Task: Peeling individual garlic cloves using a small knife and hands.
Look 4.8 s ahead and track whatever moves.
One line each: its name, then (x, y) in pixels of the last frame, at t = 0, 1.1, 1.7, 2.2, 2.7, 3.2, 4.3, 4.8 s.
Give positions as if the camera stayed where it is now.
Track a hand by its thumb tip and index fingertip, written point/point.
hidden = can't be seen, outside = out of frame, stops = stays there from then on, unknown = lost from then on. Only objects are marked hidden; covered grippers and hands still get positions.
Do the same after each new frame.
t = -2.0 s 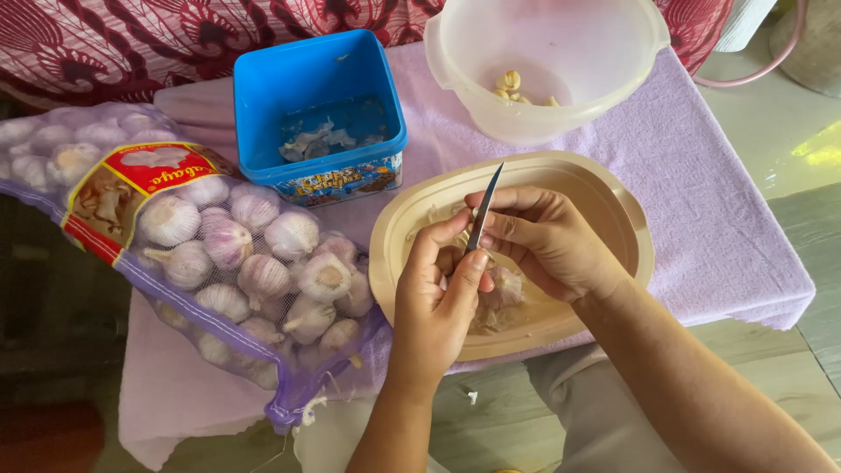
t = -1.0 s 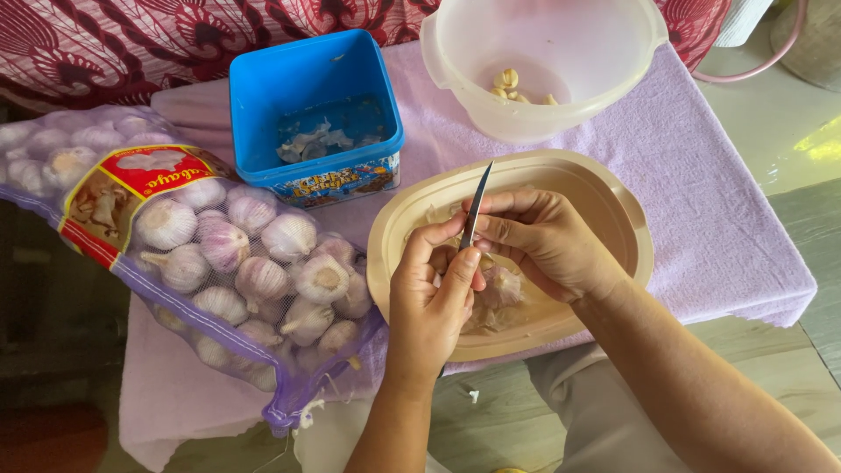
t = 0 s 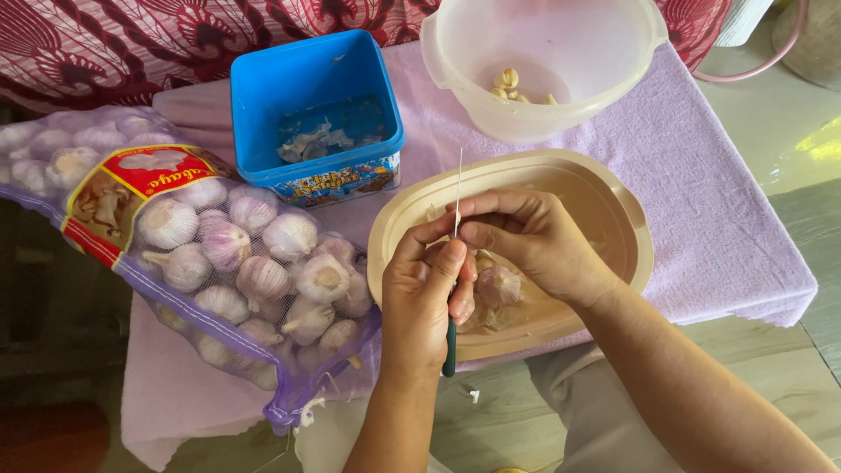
small knife with dark green handle: (456, 240) (412, 245) (418, 242) (466, 251) (461, 247) (461, 245) stops
left hand: (458, 242)/(459, 219) (413, 242)/(408, 210) (418, 243)/(413, 210) (470, 261)/(463, 208) (468, 255)/(467, 205) (465, 251)/(467, 208) (453, 248)/(460, 205) (458, 257)/(445, 203)
right hand: (458, 231)/(450, 210) (445, 253)/(444, 252) (440, 252)/(440, 249) (483, 207)/(466, 180) (478, 208)/(459, 186) (474, 210)/(457, 188) (474, 204)/(459, 188) (479, 201)/(462, 185)

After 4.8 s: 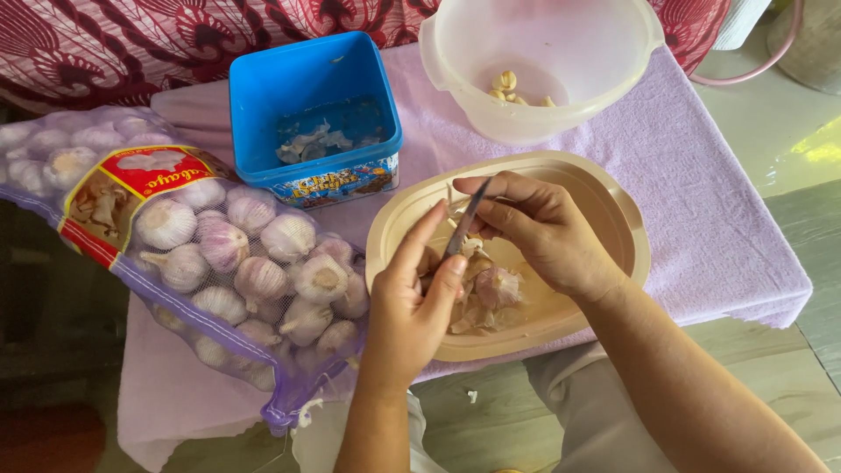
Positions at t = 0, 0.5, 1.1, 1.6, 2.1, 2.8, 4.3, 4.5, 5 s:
small slender garlic clove: (470, 208) (473, 206) (473, 209) (473, 209) (475, 217) (470, 216) (471, 214) (474, 214) (490, 195)
left hand: (456, 260)/(443, 206) (464, 254)/(463, 203) (460, 254)/(466, 209) (454, 253)/(459, 212) (464, 261)/(460, 208) (456, 254)/(458, 205) (460, 256)/(459, 204) (465, 255)/(463, 200) (441, 251)/(433, 201)
right hand: (477, 205)/(461, 188) (476, 209)/(470, 191) (476, 209)/(468, 192) (479, 208)/(464, 188) (466, 232)/(483, 146) (468, 228)/(486, 143) (470, 221)/(486, 161) (473, 223)/(487, 163) (497, 199)/(494, 173)

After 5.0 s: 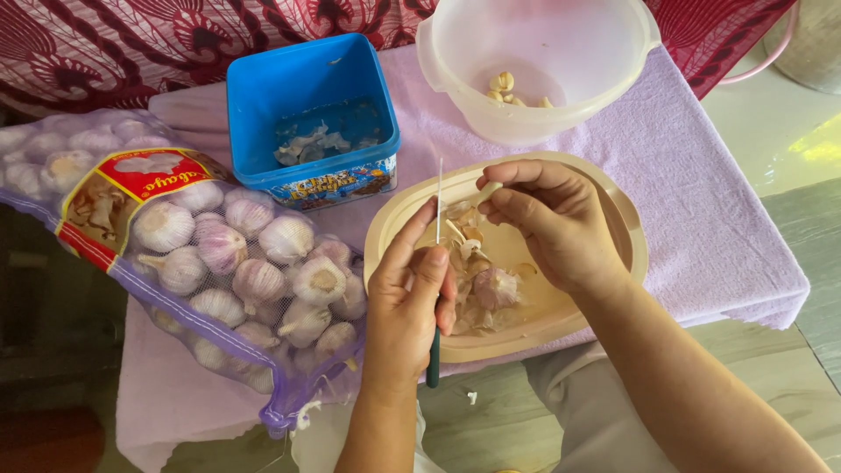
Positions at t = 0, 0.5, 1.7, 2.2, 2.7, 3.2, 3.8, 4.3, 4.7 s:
small knife with dark green handle: (438, 247) (458, 249) (484, 300) (431, 254) (444, 251) (440, 248) (428, 262) (417, 262) (410, 259)
small slender garlic clove: (488, 193) (473, 202) (473, 207) (492, 175) (522, 26) (492, 70) stops
garlic bulb remnant with stem: (464, 240) (464, 240) (464, 240) (464, 240) (464, 240) (483, 230) (445, 257) (425, 262) (420, 261)
left hand: (439, 250)/(430, 200) (460, 259)/(455, 203) (500, 288)/(514, 234) (430, 259)/(435, 210) (447, 255)/(447, 217) (442, 255)/(442, 215) (449, 267)/(447, 250) (430, 271)/(432, 253) (423, 273)/(429, 255)
right hand: (494, 197)/(492, 172) (483, 208)/(481, 186) (483, 198)/(468, 190) (511, 168)/(503, 162) (485, 186)/(476, 172) (484, 239)/(481, 221) (462, 267)/(443, 248) (442, 269)/(429, 250) (440, 267)/(427, 247)

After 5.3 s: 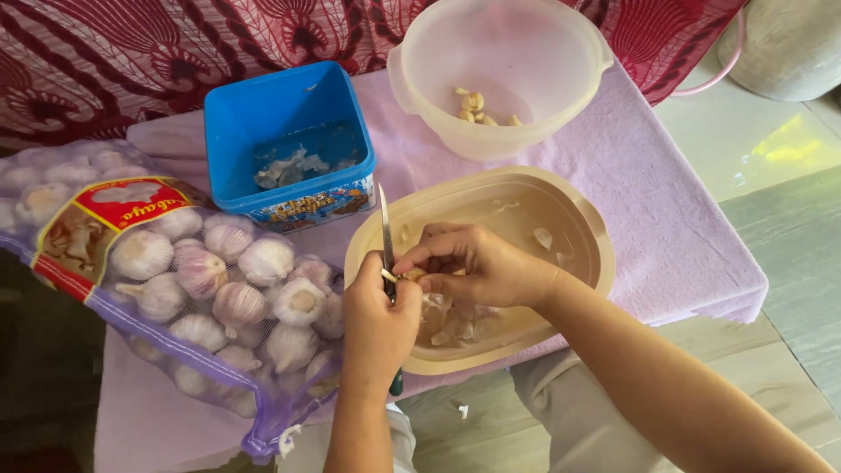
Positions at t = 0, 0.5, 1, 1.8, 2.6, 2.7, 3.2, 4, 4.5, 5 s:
small knife with dark green handle: (389, 273) (388, 273) (401, 277) (395, 274) (413, 281) (415, 281) (416, 276) (386, 272) (368, 273) (400, 279)
garlic bulb remnant with stem: (402, 276) (399, 278) (414, 279) (416, 278) (420, 274) (419, 274) (412, 272) (401, 268) (384, 267) (412, 262)
left hand: (398, 290)/(404, 274) (400, 288)/(400, 277) (414, 288)/(415, 282) (411, 286)/(402, 293) (421, 287)/(418, 273) (419, 290)/(416, 283) (421, 291)/(413, 288) (403, 272)/(407, 257) (385, 269)/(385, 254) (430, 290)/(409, 260)
right hand: (418, 285)/(399, 267) (419, 287)/(399, 267) (426, 294)/(415, 273) (422, 291)/(410, 273) (426, 276)/(431, 269) (430, 279)/(437, 271) (433, 284)/(420, 272) (435, 272)/(415, 245) (432, 265)/(419, 246) (421, 264)/(421, 243)

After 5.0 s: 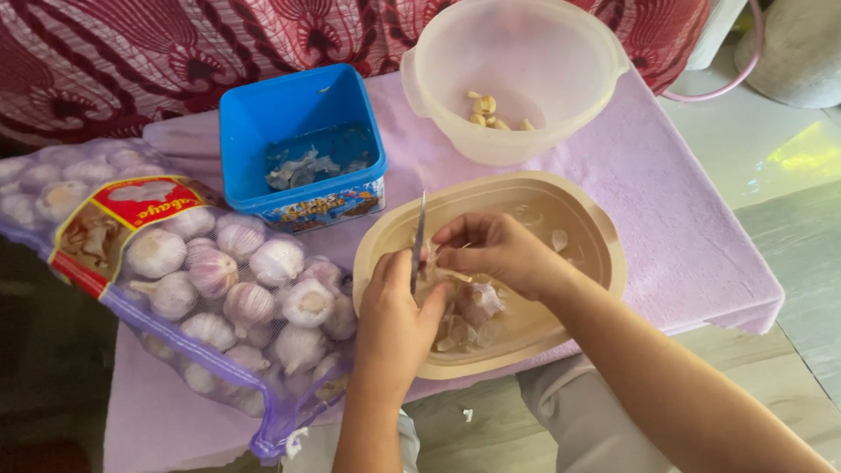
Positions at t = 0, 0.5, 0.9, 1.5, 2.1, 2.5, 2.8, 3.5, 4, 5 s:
small knife with dark green handle: (414, 276) (409, 268) (410, 273) (422, 270) (445, 262) (448, 269) (453, 270) (453, 266) (419, 259) (451, 275)
plump garlic clove: hidden hidden hidden hidden (460, 218) (454, 222) (460, 231) (461, 235) (461, 248) (463, 246)
left hand: (443, 288)/(424, 257) (427, 274)/(414, 291) (422, 276)/(416, 287) (429, 283)/(425, 265) (447, 273)/(442, 233) (452, 279)/(449, 234) (458, 282)/(457, 233) (455, 275)/(459, 245) (422, 263)/(427, 239) (458, 284)/(452, 236)
right hand: (435, 262)/(434, 241) (439, 269)/(433, 257) (449, 283)/(441, 271) (505, 246)/(495, 234) (466, 222)/(447, 206) (464, 218)/(441, 211) (471, 228)/(446, 221) (469, 234)/(445, 223) (469, 234)/(444, 225) (480, 242)/(451, 229)

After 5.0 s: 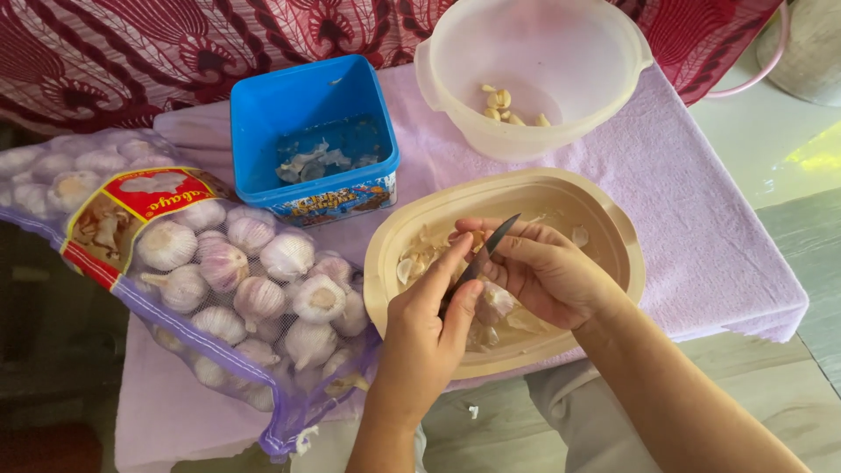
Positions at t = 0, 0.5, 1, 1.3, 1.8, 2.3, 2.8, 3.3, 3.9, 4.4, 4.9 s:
small knife with dark green handle: (467, 275) (466, 270) (474, 275) (474, 270) (467, 263) (412, 255) (462, 271) (467, 267) (468, 261) (437, 251) (446, 258)
plump garlic clove: (477, 244) (475, 251) (480, 245) (482, 242) (482, 244) (481, 221) (476, 243) (480, 246) (481, 236) (481, 228) (488, 218)
left hand: (475, 285)/(469, 235) (473, 281)/(470, 239) (482, 286)/(474, 236) (479, 283)/(476, 237) (469, 272)/(472, 231) (410, 256)/(409, 217) (469, 275)/(462, 236) (474, 275)/(469, 226) (474, 265)/(474, 228) (438, 255)/(437, 219) (450, 263)/(454, 229)
right hand: (496, 241)/(465, 227) (489, 243)/(457, 239) (493, 233)/(465, 227) (490, 231)/(467, 228) (485, 245)/(463, 222) (496, 223)/(488, 207) (471, 247)/(467, 229) (478, 248)/(465, 235) (473, 250)/(466, 228) (474, 239)/(475, 211) (489, 234)/(479, 201)

